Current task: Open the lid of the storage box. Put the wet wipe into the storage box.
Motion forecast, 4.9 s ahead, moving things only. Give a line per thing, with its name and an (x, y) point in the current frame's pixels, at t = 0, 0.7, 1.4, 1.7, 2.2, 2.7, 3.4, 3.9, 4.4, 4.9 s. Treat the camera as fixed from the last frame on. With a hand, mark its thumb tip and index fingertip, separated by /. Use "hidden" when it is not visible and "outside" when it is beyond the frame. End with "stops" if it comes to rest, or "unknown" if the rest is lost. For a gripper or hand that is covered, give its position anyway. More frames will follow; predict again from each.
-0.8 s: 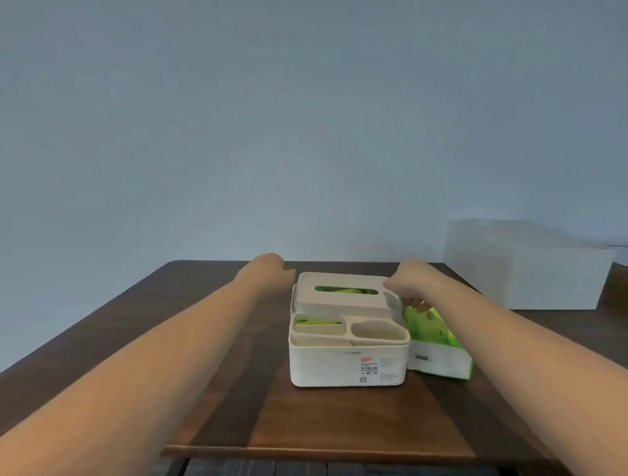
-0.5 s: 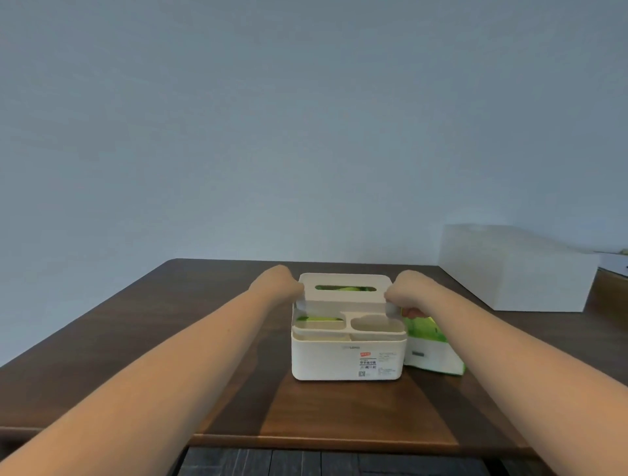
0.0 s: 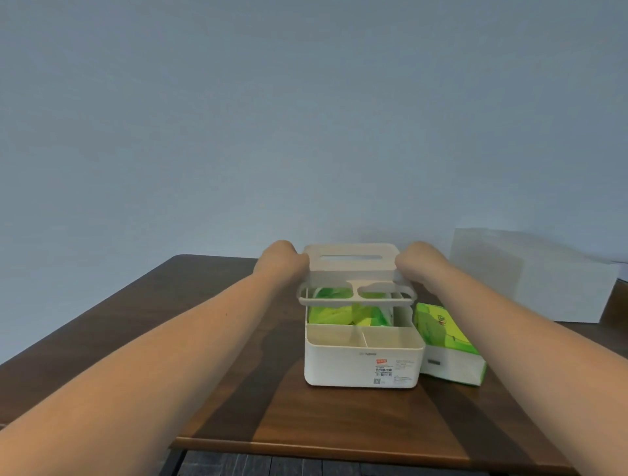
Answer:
white slotted box lid: (354, 274) (225, 293) (219, 316) (220, 310) stops
crumpled green wipe pack: (347, 309) (347, 309) (347, 309) (347, 309) (347, 309) (356, 304) (338, 248) (300, 275) (310, 281) (307, 281)
full green wipe pack: (447, 343) (447, 343) (447, 343) (447, 343) (447, 343) (449, 349) (435, 299) (363, 277) (357, 304) (359, 300)
left hand: (299, 257)/(297, 267) (170, 294)/(175, 292) (176, 304)/(178, 305) (206, 278)/(208, 277) (338, 288)/(325, 268) (324, 300)/(324, 286) (297, 239)/(297, 227) (270, 256)/(268, 240) (281, 275)/(278, 267) (265, 262)/(264, 264)
right hand: (410, 270)/(409, 274) (274, 283)/(269, 286) (271, 304)/(271, 308) (289, 277)/(287, 285) (405, 273)/(406, 280) (406, 325)/(438, 305) (411, 287)/(428, 260) (360, 286)/(337, 236) (357, 318)/(320, 285) (327, 283)/(321, 276)

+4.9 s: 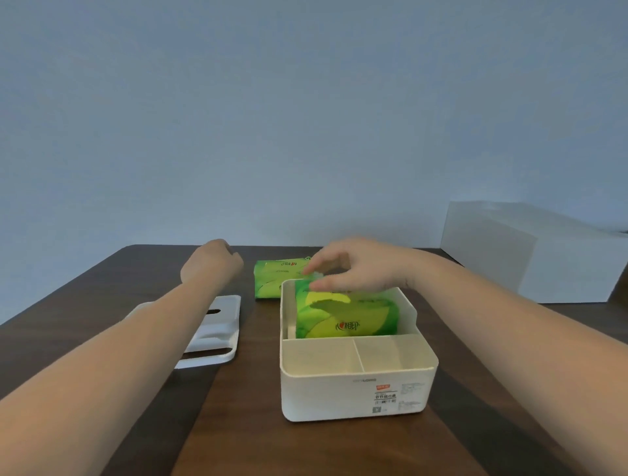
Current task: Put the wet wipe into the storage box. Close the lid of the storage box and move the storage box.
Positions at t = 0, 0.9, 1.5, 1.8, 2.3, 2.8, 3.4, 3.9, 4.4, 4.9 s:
white slotted box lid: (208, 330) (140, 337) (151, 276) (298, 287) (384, 333) (368, 330) (381, 353) (407, 394) (412, 400) (463, 319)
white storage box: (354, 361) (354, 361) (354, 361) (354, 361) (354, 361) (354, 361) (354, 361) (351, 364) (348, 364) (384, 341)
left hand: (229, 255)/(229, 256) (140, 309)/(128, 300) (171, 248)/(168, 261) (239, 256)/(239, 260) (279, 296)/(292, 297) (280, 297)/(284, 274) (294, 293)/(307, 307) (297, 340)/(312, 332) (296, 341)/(311, 336) (335, 316)/(331, 341)
right hand: (308, 285)/(299, 273) (206, 318)/(228, 309) (271, 240)/(270, 242) (359, 253)/(364, 255) (399, 299)/(407, 306) (389, 295)/(392, 303) (391, 289)/(399, 297) (428, 344)/(403, 332) (428, 354)/(410, 362) (458, 336)/(450, 334)

